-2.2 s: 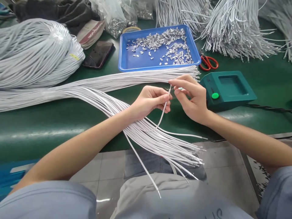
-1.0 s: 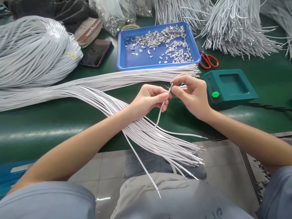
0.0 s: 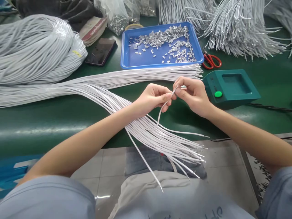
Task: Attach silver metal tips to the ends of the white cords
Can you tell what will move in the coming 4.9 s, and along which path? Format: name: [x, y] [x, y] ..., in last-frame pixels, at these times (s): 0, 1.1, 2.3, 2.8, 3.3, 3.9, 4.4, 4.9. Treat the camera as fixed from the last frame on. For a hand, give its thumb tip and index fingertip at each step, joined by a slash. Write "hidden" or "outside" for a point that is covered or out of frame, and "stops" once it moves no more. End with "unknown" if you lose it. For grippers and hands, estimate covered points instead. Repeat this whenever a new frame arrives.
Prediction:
white cord: [162, 109] [161, 108] [167, 108] [170, 108] [169, 108] [169, 108] [164, 104] [162, 103]
left hand: [181, 96]/[175, 101] [175, 94]/[171, 100] [176, 91]/[182, 81] [179, 94]/[180, 86] [178, 94]/[179, 86] [176, 94]/[177, 86] [173, 83]/[172, 72] [170, 84]/[166, 79]
right hand: [171, 90]/[177, 96] [174, 89]/[167, 86] [192, 91]/[193, 86] [191, 91]/[194, 92] [190, 90]/[194, 93] [198, 75]/[191, 76] [191, 78]/[178, 84] [172, 103]/[166, 109]

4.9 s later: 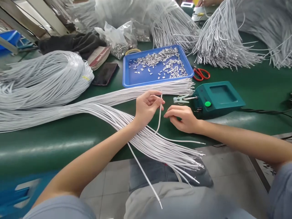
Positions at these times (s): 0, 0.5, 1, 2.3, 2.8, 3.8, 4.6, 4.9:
white cord: [160, 116] [163, 119] [177, 138] hidden [183, 137] stops
white cord: [187, 142] [187, 142] [187, 142] [182, 137] [162, 118] [163, 119] stops
left hand: [166, 99]/[162, 95] [167, 106]/[166, 102] [174, 134]/[172, 137] [185, 135]/[188, 139] [175, 107]/[171, 109] [177, 110]/[171, 109] [178, 112]/[172, 112] [178, 113]/[171, 112]
right hand: [170, 115]/[165, 120] [172, 117]/[168, 124] [174, 114]/[169, 120] [166, 122]/[163, 124] [170, 107]/[169, 95] [176, 104]/[167, 100] [173, 103]/[172, 96] [171, 104]/[173, 97]

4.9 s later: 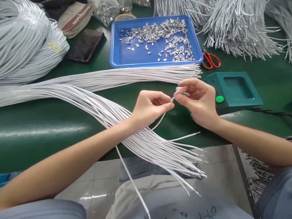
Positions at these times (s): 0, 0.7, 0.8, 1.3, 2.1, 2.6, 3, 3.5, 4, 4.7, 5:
right hand: [174, 96]/[178, 87] [175, 98]/[181, 85] [176, 98]/[183, 86] [175, 95]/[177, 75] [174, 96]/[176, 82] [175, 96]/[176, 88] [176, 97]/[172, 84] [179, 97]/[173, 90] [178, 93]/[176, 86] stops

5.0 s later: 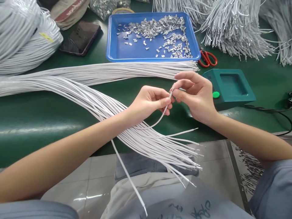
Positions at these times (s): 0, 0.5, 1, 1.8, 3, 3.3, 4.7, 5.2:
white cord: [165, 111] [161, 109] [165, 113] [159, 110] [159, 112] [159, 112] [159, 111] [161, 113]
left hand: [183, 102]/[173, 105] [180, 98]/[170, 100] [183, 103]/[174, 109] [175, 96]/[171, 101] [173, 101]/[171, 103] [172, 100]/[171, 103] [180, 97]/[172, 101] [183, 103]/[172, 103]
right hand: [171, 91]/[173, 80] [170, 95]/[175, 88] [172, 93]/[177, 89] [173, 88]/[170, 78] [170, 94]/[172, 90] [171, 94]/[166, 85] [170, 89]/[174, 93] [169, 93]/[171, 97]

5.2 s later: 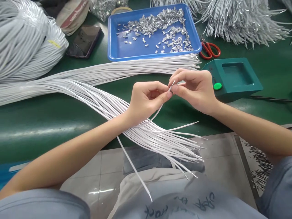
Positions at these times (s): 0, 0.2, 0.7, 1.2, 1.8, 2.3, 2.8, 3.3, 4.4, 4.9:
white cord: [161, 107] [159, 109] [162, 99] [159, 109] [158, 108] [158, 110] [164, 113] [176, 127] stops
left hand: [182, 96]/[171, 97] [175, 94]/[170, 98] [166, 90]/[164, 93] [169, 95]/[170, 85] [171, 94]/[171, 85] [171, 95]/[170, 87] [174, 109]/[177, 101] [163, 95]/[155, 102] [126, 59]/[130, 59] [194, 152]/[191, 152]
right hand: [168, 87]/[170, 91] [168, 87]/[171, 93] [167, 98]/[173, 101] [189, 87]/[189, 83] [186, 86]/[188, 91] [185, 76]/[184, 78] [199, 62]/[187, 63] [154, 102]/[152, 104] [154, 105]/[147, 112] [155, 103]/[149, 107]

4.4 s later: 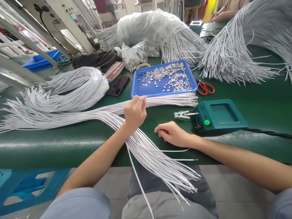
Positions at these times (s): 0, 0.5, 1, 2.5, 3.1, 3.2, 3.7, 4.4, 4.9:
white cord: hidden [180, 178] [163, 133] stops
left hand: [144, 101]/[146, 98] [187, 176]/[187, 177] [169, 123]/[169, 121] [173, 125]/[171, 122] [171, 123]/[171, 124] stops
right hand: [161, 131]/[155, 136] [161, 130]/[157, 132] [169, 116]/[167, 108] [168, 117]/[170, 104] [168, 116]/[166, 109] [168, 117]/[165, 112] [172, 114]/[165, 117] [169, 116]/[165, 115] [167, 117]/[166, 107]

